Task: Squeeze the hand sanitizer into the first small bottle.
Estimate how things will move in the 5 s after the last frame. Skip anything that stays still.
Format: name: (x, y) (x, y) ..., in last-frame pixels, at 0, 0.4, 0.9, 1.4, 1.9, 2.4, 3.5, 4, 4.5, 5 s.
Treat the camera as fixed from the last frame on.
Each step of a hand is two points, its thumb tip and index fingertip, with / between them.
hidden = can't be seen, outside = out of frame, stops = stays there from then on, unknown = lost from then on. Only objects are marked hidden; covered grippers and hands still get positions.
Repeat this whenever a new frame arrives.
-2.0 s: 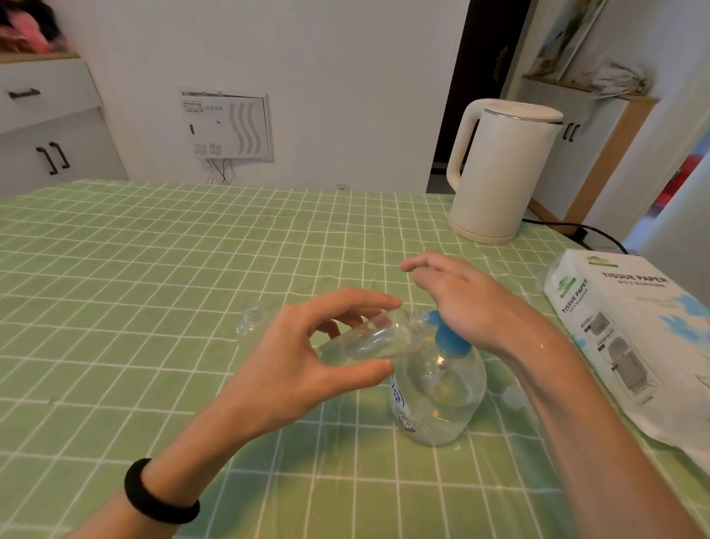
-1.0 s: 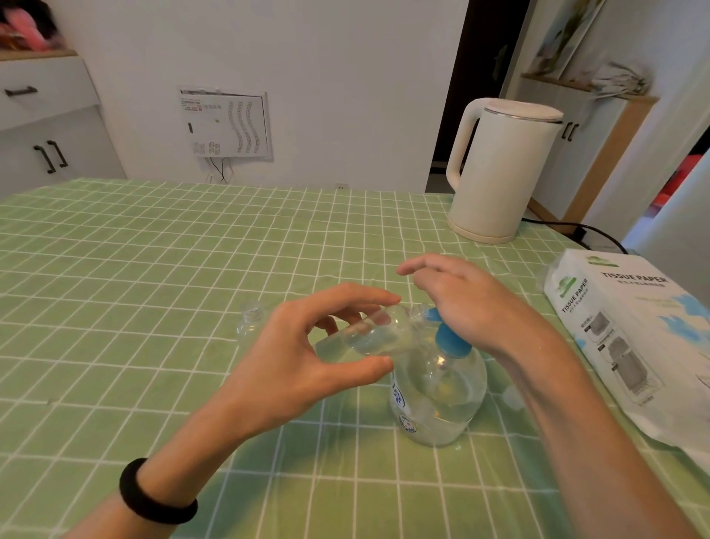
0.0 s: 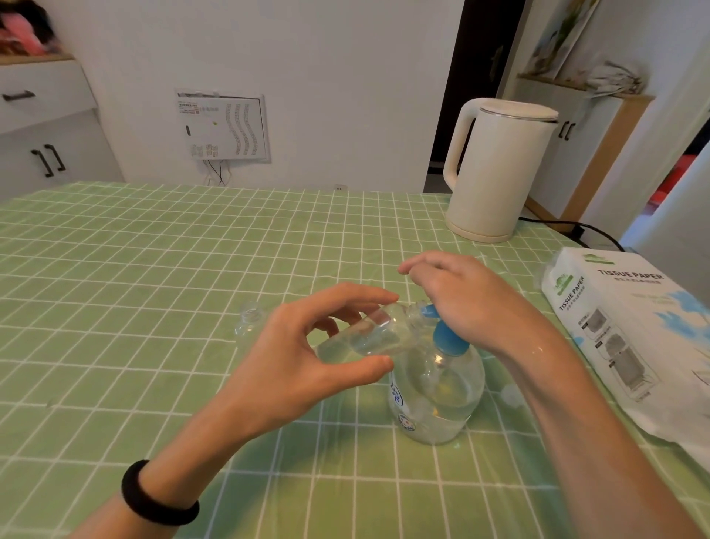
right hand: (418, 263)/(402, 281) (414, 258)/(397, 273) (413, 260)/(398, 272) (409, 265)/(397, 280) (407, 272)/(399, 291) (406, 276)/(410, 294) (408, 271)/(394, 274) (406, 275)/(389, 278) (408, 277)/(389, 281) (407, 275)/(392, 284)

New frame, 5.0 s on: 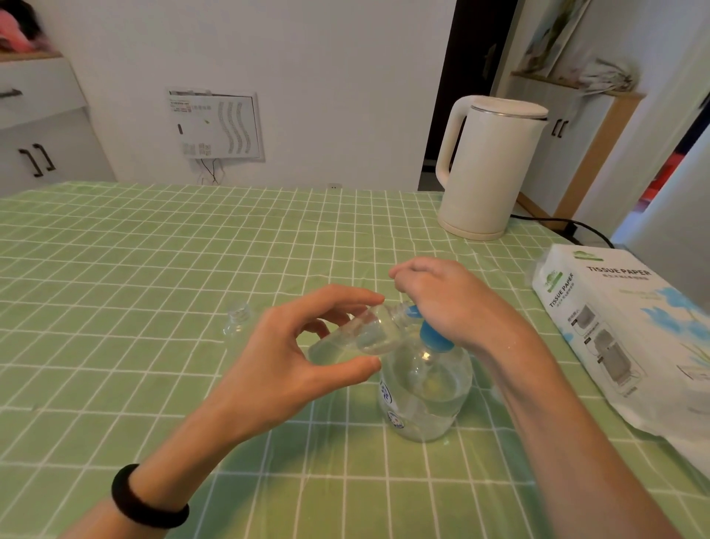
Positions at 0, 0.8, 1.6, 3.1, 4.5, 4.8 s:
right hand: (397, 274)/(382, 283) (397, 264)/(386, 265) (399, 266)/(382, 267) (407, 260)/(390, 255) (405, 257)/(390, 260) (396, 272)/(382, 298)

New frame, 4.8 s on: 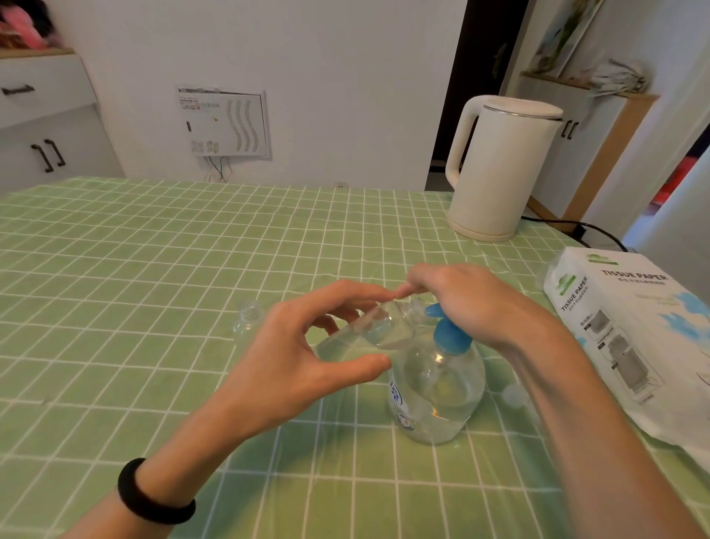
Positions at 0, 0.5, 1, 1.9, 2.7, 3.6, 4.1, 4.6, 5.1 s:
right hand: (407, 273)/(393, 299) (416, 273)/(413, 290) (418, 270)/(400, 305) (415, 271)/(397, 300) (408, 282)/(389, 304) (414, 271)/(399, 296) (413, 268)/(416, 290) (405, 278)/(391, 300) (408, 282)/(410, 293)

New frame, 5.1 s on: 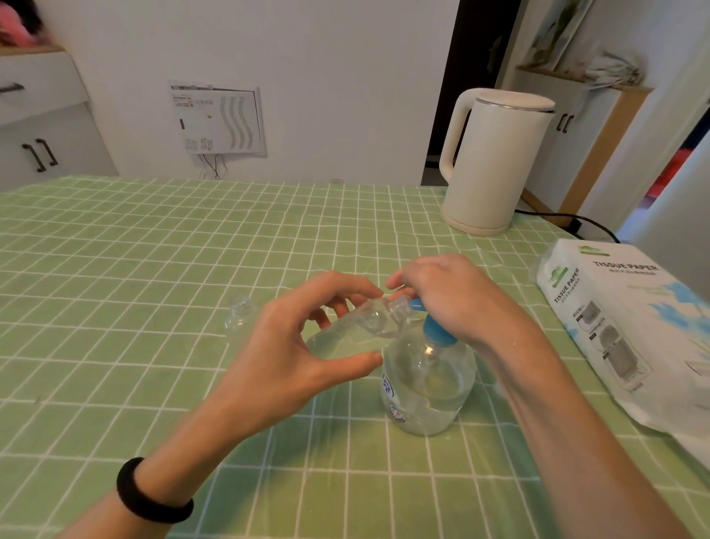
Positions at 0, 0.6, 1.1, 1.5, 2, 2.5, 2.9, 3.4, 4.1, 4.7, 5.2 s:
right hand: (399, 275)/(402, 287) (406, 271)/(405, 285) (398, 270)/(404, 286) (399, 275)/(387, 295) (400, 274)/(399, 291) (402, 271)/(390, 290) (408, 263)/(403, 285) (407, 263)/(409, 282) (401, 265)/(405, 280) (400, 270)/(405, 283) (406, 270)/(406, 282)

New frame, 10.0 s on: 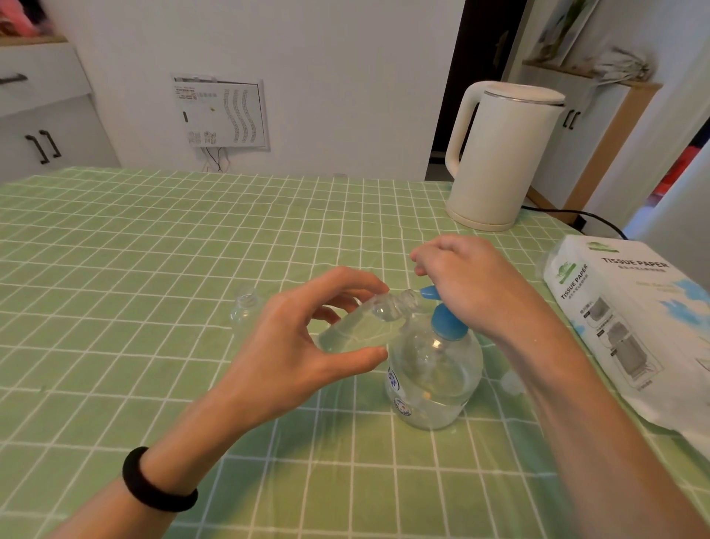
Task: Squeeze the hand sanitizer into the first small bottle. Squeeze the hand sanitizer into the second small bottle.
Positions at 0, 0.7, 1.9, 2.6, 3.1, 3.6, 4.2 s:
small clear plastic bottle: (367, 322) (365, 320) (367, 322) (365, 322) (367, 325) (372, 335) (159, 320)
left hand: (386, 346)/(384, 286) (380, 347)/(378, 287) (385, 348)/(384, 287) (384, 346)/(381, 286) (388, 347)/(384, 287) (379, 348)/(372, 290) (174, 327)/(144, 257)
right hand: (422, 251)/(415, 268) (421, 261)/(415, 272) (429, 248)/(418, 260) (424, 256)/(412, 268) (427, 251)/(415, 263) (417, 254)/(417, 268) (396, 239)/(391, 247)

